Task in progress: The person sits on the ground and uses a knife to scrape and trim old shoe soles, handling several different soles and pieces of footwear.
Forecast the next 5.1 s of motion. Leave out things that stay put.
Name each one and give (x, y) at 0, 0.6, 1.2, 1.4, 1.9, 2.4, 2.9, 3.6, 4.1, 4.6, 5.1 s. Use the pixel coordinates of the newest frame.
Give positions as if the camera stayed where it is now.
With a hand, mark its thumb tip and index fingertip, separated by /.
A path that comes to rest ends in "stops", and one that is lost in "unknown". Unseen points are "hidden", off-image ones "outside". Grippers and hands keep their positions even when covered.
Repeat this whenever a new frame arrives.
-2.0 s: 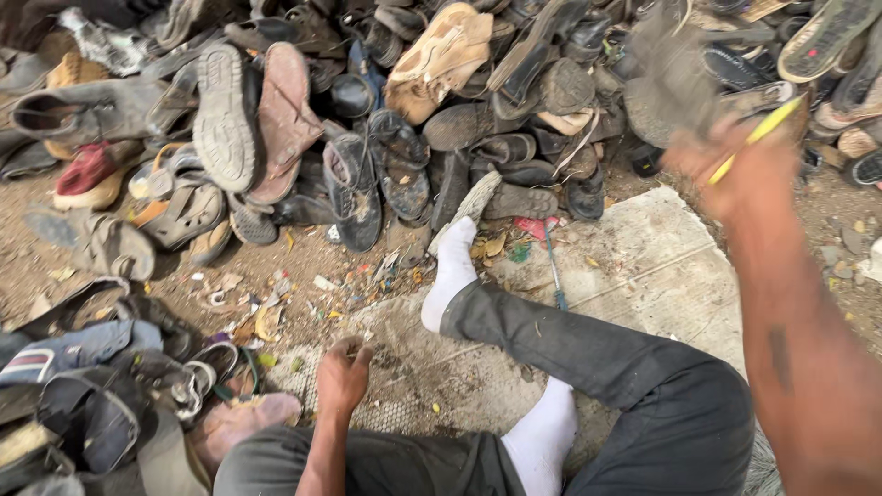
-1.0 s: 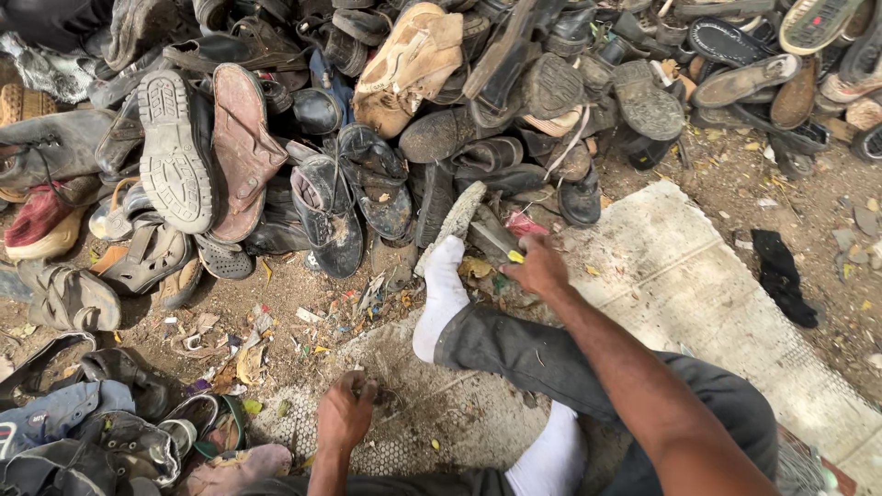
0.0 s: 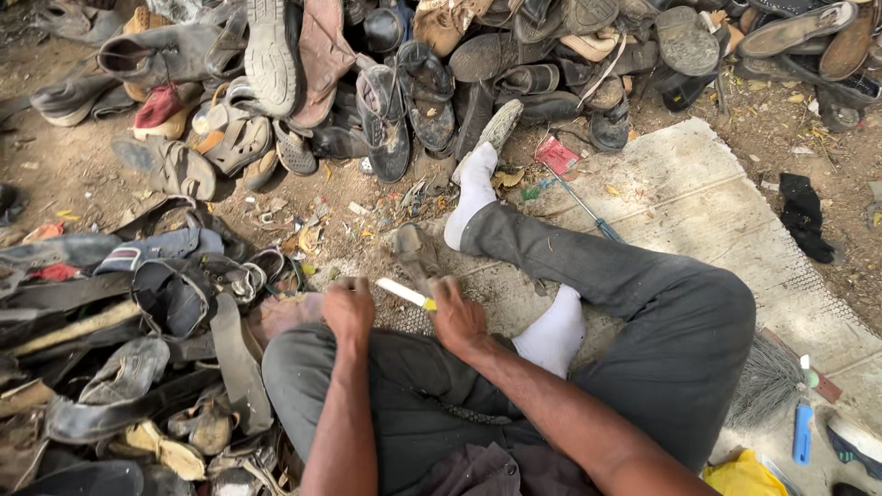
yellow-handled knife: (416, 298) (483, 308) (487, 293) (482, 302) (476, 307) (473, 281) (450, 244) (431, 227) (453, 256) (441, 235) (446, 245)
small grey-brown sandal sole: (418, 256) (402, 267) (402, 267) (402, 267) (402, 267) (400, 255) (410, 249) (413, 239) (417, 245) stops
left hand: (368, 279)/(368, 294) (622, 486)/(624, 441) outside/(677, 438) outside/(692, 438) outside/(632, 454) (427, 251)/(402, 247) (418, 253)/(413, 242) (422, 245)/(417, 245) (423, 250)/(419, 250) stops
right hand: (436, 307)/(434, 283) (470, 315)/(487, 311) (473, 302)/(488, 302) (471, 309)/(488, 307) (467, 320)/(484, 315) (486, 294)/(489, 298) (458, 254)/(455, 239) (438, 238)/(436, 220) (458, 270)/(457, 249) (449, 249)/(449, 233) (455, 261)/(453, 239)

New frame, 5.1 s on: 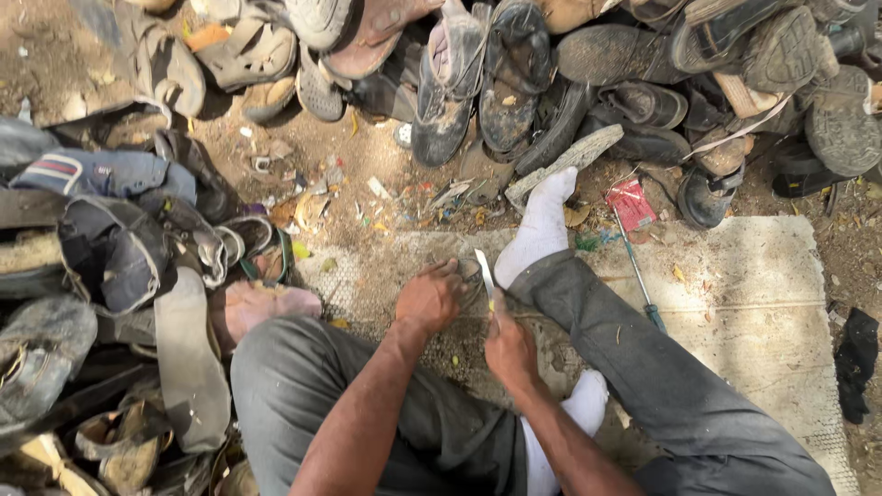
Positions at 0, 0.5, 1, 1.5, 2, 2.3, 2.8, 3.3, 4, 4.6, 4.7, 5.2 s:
yellow-handled knife: (489, 292) (492, 300) (498, 318) (504, 325) (510, 319) (519, 314) (508, 301) (517, 322) (492, 321) (469, 350) (468, 341) (463, 356)
small grey-brown sandal sole: (459, 285) (463, 285) (463, 290) (466, 289) (469, 292) (471, 292) (475, 293) (474, 293) (471, 290) (470, 285) (472, 282) (471, 297)
left hand: (466, 294)/(459, 289) (464, 293)/(459, 287) (466, 294)/(459, 288) (470, 294)/(462, 289) (472, 298)/(466, 295) (474, 304)/(465, 300) (472, 303)/(470, 295) (480, 301)/(467, 298) (474, 297)/(468, 286) (471, 283)/(468, 289) (470, 281)/(470, 286) (461, 273)/(462, 274)
right hand: (494, 318)/(500, 288) (496, 320)/(500, 291) (497, 341)/(505, 314) (500, 328)/(502, 303) (513, 332)/(517, 309) (525, 326)/(517, 304) (510, 306)/(506, 300) (517, 331)/(522, 335) (487, 333)/(490, 340) (465, 356)/(467, 371) (463, 349)/(463, 362) (460, 361)/(462, 373)

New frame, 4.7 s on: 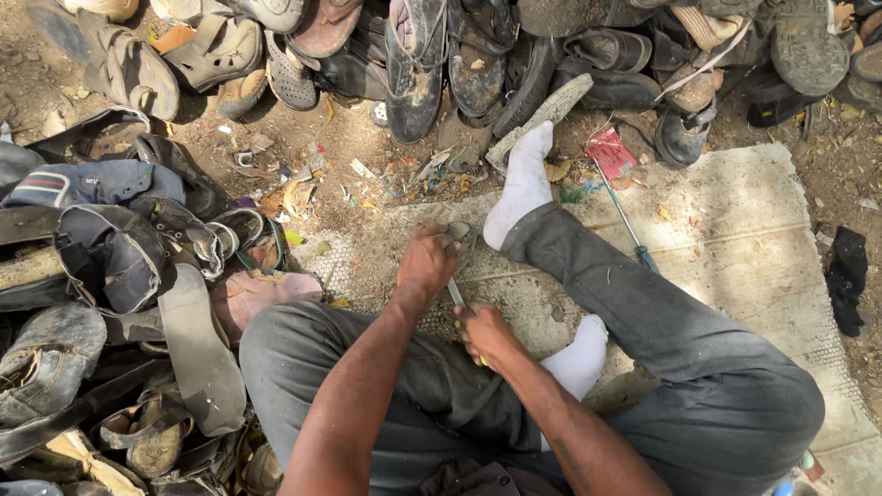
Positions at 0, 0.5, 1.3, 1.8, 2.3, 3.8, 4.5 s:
yellow-handled knife: (460, 304) (458, 320) (484, 306) (483, 305) (486, 308) (483, 339) (480, 309)
small grey-brown sandal sole: (456, 245) (457, 260) (455, 281) (454, 290) (452, 285) (468, 302) (451, 287)
left hand: (456, 247)/(456, 252) (446, 240)/(447, 242) (476, 251)/(452, 253) (462, 246)/(449, 244) (466, 245)/(454, 240) (464, 277)/(447, 267) (462, 259)/(448, 262)
right hand: (456, 312)/(458, 325) (456, 324)/(459, 336) (478, 310)/(485, 323) (484, 309)/(480, 306) (494, 321)/(489, 307) (484, 344)/(486, 336) (481, 318)/(479, 309)

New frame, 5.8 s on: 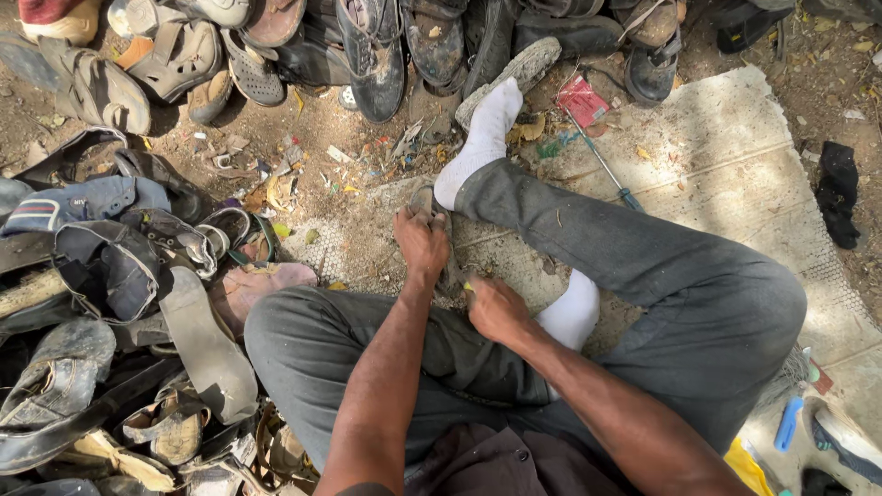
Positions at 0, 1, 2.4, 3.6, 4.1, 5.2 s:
yellow-handled knife: (467, 285) (480, 300) (500, 275) (494, 259) (494, 232) (480, 274)
small grey-brown sandal sole: (444, 259) (444, 243) (434, 220) (418, 236) (421, 248) (425, 246)
left hand: (442, 215)/(434, 224) (425, 214)/(409, 218) (471, 225)/(440, 192) (484, 223)/(467, 218) (477, 212)/(457, 213) (467, 203)/(453, 207)
right hand: (475, 300)/(475, 294) (480, 309)/(478, 307) (493, 278)/(488, 281) (493, 265)/(500, 267) (497, 245)/(503, 246) (482, 283)/(482, 281)

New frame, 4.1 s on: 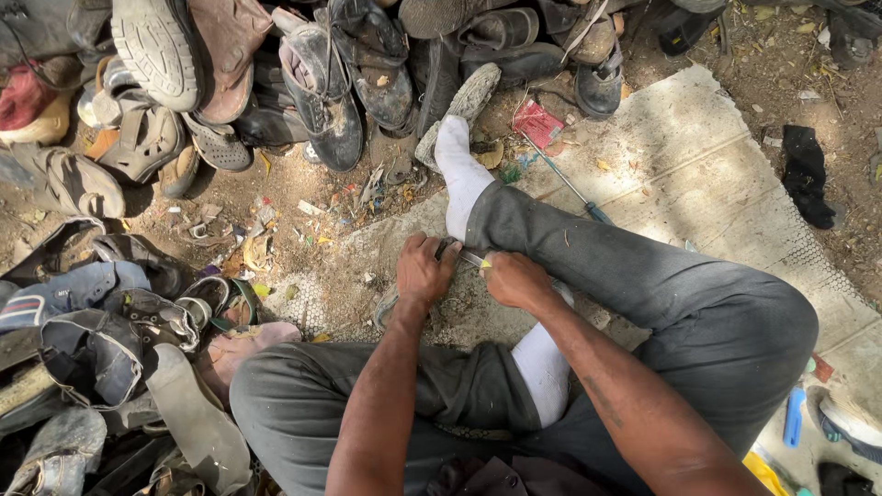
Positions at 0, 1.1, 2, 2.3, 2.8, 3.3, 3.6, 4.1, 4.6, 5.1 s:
yellow-handled knife: (481, 262) (473, 304) (475, 292) (463, 285) (462, 296) (467, 310) (477, 333) (470, 299) (476, 303) (475, 325)
small grey-brown sandal sole: (411, 287) (413, 283) (434, 287) (437, 289) (435, 288) (430, 293) (433, 288) (440, 294) stops
left hand: (460, 245)/(442, 248) (449, 238)/(437, 242) (436, 243)/(422, 242) (436, 242)/(422, 247) (432, 241)/(419, 246) (432, 243)/(417, 246) (430, 238)/(418, 246) (419, 235)/(407, 247) stops
right hand: (485, 274)/(492, 274) (475, 313)/(476, 311) (477, 297)/(480, 294) (466, 290)/(473, 293) (464, 295)/(472, 300) (467, 319)/(475, 323) (470, 336)/(476, 347) (467, 302)/(483, 309) (478, 312)/(489, 318) (472, 335)/(480, 347)

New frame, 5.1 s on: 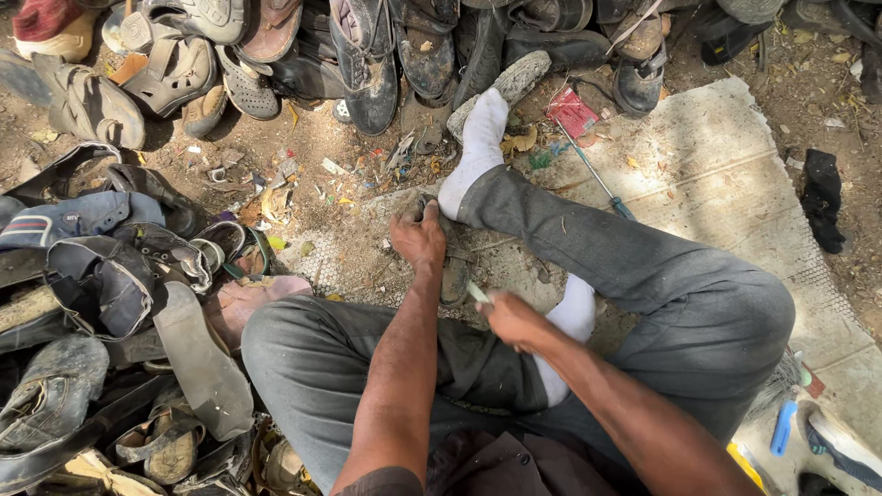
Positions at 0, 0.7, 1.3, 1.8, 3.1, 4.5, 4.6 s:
yellow-handled knife: (482, 298) (456, 337) (502, 297) (493, 286) (476, 294) (439, 300) (450, 299)
small grey-brown sandal sole: (451, 262) (452, 257) (444, 257) (431, 266) outside (403, 221) (415, 221)
worn brown sandal upper: hidden hidden (280, 223) outside stops
left hand: (434, 206)/(424, 215) (429, 205)/(430, 220) (226, 221)/(235, 204) (411, 276)/(431, 270) outside (394, 254)/(392, 233) (420, 264)/(397, 235)
right hand: (478, 306)/(485, 319) (449, 321)/(452, 335) (480, 312)/(488, 316) (466, 308)/(482, 296) (460, 309)/(467, 309) (437, 319)/(433, 297) (444, 309)/(443, 306)

